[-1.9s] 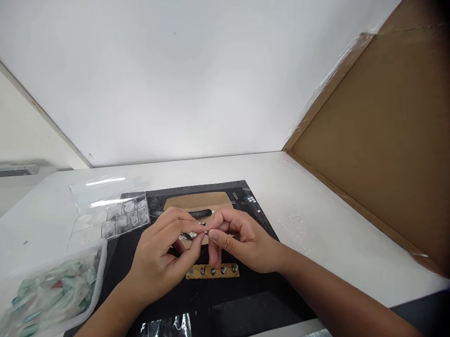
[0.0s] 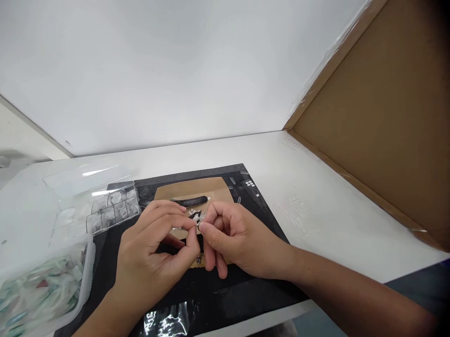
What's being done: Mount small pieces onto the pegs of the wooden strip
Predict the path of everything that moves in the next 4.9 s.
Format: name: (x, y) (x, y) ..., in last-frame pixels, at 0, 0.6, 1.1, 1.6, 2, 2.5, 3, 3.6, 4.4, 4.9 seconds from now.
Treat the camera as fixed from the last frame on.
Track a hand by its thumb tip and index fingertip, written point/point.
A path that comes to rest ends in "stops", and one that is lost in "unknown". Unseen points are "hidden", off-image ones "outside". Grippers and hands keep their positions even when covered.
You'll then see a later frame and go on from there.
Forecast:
small white nail tip: (198, 226) (197, 227) (197, 229) (199, 233) (199, 225) (222, 179) (240, 179) (242, 190) hidden hidden
left hand: (193, 229)/(197, 230) (192, 230)/(197, 232) (191, 231)/(198, 230) (195, 233)/(199, 232) (195, 226)/(199, 220) (172, 214)/(189, 187) (168, 226)/(176, 180) (171, 228)/(183, 197) (175, 232)/(188, 201) (174, 231)/(188, 202)
right hand: (194, 225)/(205, 232) (195, 225)/(206, 232) (199, 227)/(207, 233) (205, 230)/(206, 234) (202, 224)/(198, 225) (228, 179)/(223, 178) (243, 179)/(242, 181) (245, 188)/(247, 195) (244, 194)/(255, 197) (243, 197)/(255, 196)

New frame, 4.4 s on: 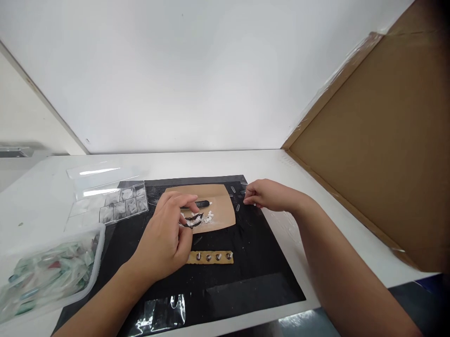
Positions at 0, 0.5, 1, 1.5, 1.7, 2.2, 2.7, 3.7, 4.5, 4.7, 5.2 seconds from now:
small white nail tip: hidden hidden (246, 194) (241, 185) (238, 185) (220, 208) (188, 258) stops
left hand: (183, 227)/(199, 200) (182, 226)/(198, 200) (182, 222)/(197, 200) (182, 220)/(196, 198) (182, 220)/(197, 200) (187, 212)/(204, 194) (181, 212)/(179, 177) (177, 206)/(190, 190) (175, 209)/(184, 201) (175, 208)/(181, 199) (174, 207)/(180, 200)
right hand: (244, 202)/(253, 205) (243, 204)/(254, 204) (246, 197)/(248, 199) (242, 187)/(241, 191) (239, 188)/(239, 191) (218, 217)/(218, 213) (185, 267)/(191, 256) (202, 225)/(206, 224) (226, 190)/(221, 197) (227, 190)/(225, 192) (246, 183)/(237, 183)

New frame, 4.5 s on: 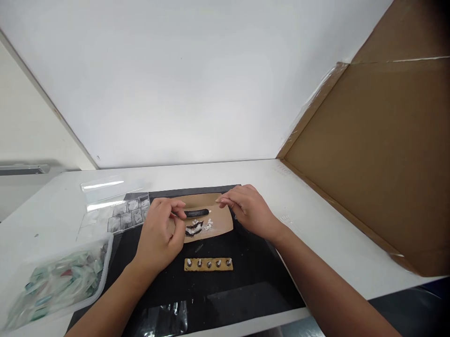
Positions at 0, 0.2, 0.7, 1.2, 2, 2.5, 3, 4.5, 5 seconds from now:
clear nail tip: hidden hidden hidden hidden hidden hidden hidden (204, 223) (217, 202)
left hand: (178, 216)/(186, 209) (177, 216)/(182, 207) (176, 215)/(182, 208) (179, 207)/(186, 201) (180, 214)/(178, 195) (181, 215)/(177, 197) (181, 215)/(177, 198) (200, 225)/(189, 207) (191, 214)/(196, 214)
right hand: (223, 199)/(220, 205) (225, 199)/(223, 200) (243, 192)/(235, 193) (243, 196)/(227, 193) (239, 195)/(230, 199) (236, 200)/(228, 193) (234, 195)/(228, 195) (207, 221)/(203, 222) (223, 201)/(221, 200)

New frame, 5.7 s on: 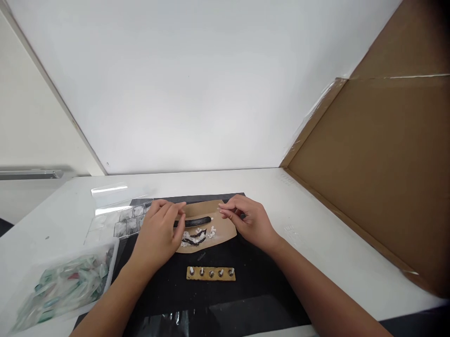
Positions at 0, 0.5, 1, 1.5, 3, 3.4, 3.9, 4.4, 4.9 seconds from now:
clear nail tip: (220, 209) (215, 216) (215, 214) (216, 213) (211, 211) (210, 212) (209, 214) (209, 213) (219, 200)
black nail file: (193, 222) (191, 223) (190, 204) (202, 216) (201, 218) (202, 218) (203, 216) (203, 216) (199, 215)
left hand: (184, 217)/(188, 206) (185, 227)/(188, 222) (183, 213)/(184, 212) (199, 224)/(203, 219) (200, 225)/(205, 233) (200, 229)/(203, 221) (198, 227)/(202, 218) (197, 227)/(202, 218) (195, 223)/(198, 214)
right hand: (223, 209)/(219, 210) (217, 217)/(217, 218) (218, 214)/(216, 215) (219, 212)/(220, 218) (216, 210)/(218, 220) (216, 210)/(219, 218) (214, 214)/(217, 221) (214, 214)/(217, 222) (222, 203)/(223, 207)

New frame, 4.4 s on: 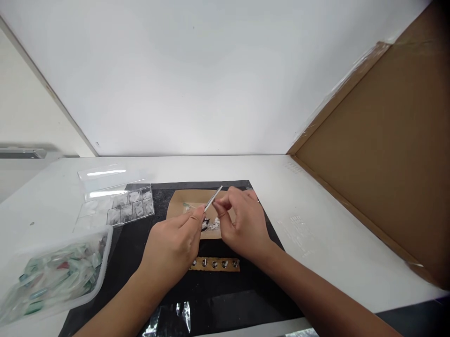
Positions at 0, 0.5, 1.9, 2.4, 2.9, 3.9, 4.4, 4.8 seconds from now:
clear nail tip: (214, 202) (225, 188) (211, 218) (215, 222) (214, 225) hidden hidden hidden
black nail file: (207, 206) (201, 205) hidden (191, 219) stops
left hand: (201, 217)/(206, 207) (197, 213)/(201, 202) (207, 219)/(215, 216) (212, 221)/(210, 219) (213, 224)/(212, 222) (215, 235)/(217, 234) (220, 247)/(220, 247) (221, 252)/(221, 253)
right hand: (219, 203)/(223, 212) (229, 191)/(230, 195) (215, 221)/(221, 226) (213, 240)/(222, 233) (211, 236)/(224, 234) (224, 275)/(235, 271) (222, 272)/(231, 267) (224, 268)/(225, 265)

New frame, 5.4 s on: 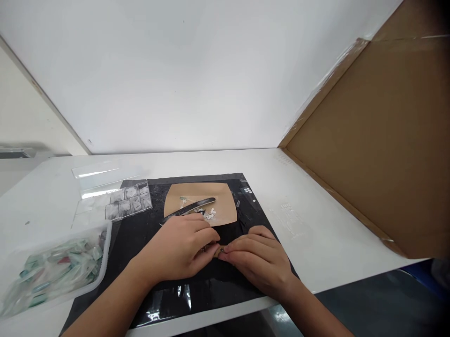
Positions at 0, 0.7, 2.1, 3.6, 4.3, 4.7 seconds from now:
left hand: (217, 245)/(218, 247) (218, 254)/(225, 254) (227, 256)/(220, 258) (226, 256)/(222, 254) (193, 208)/(205, 201) (193, 213)/(205, 201)
right hand: (228, 254)/(225, 256) (229, 259)/(224, 261) (231, 252)/(232, 249) (229, 252)/(228, 245) (250, 229)/(244, 232) (240, 193)/(235, 195)

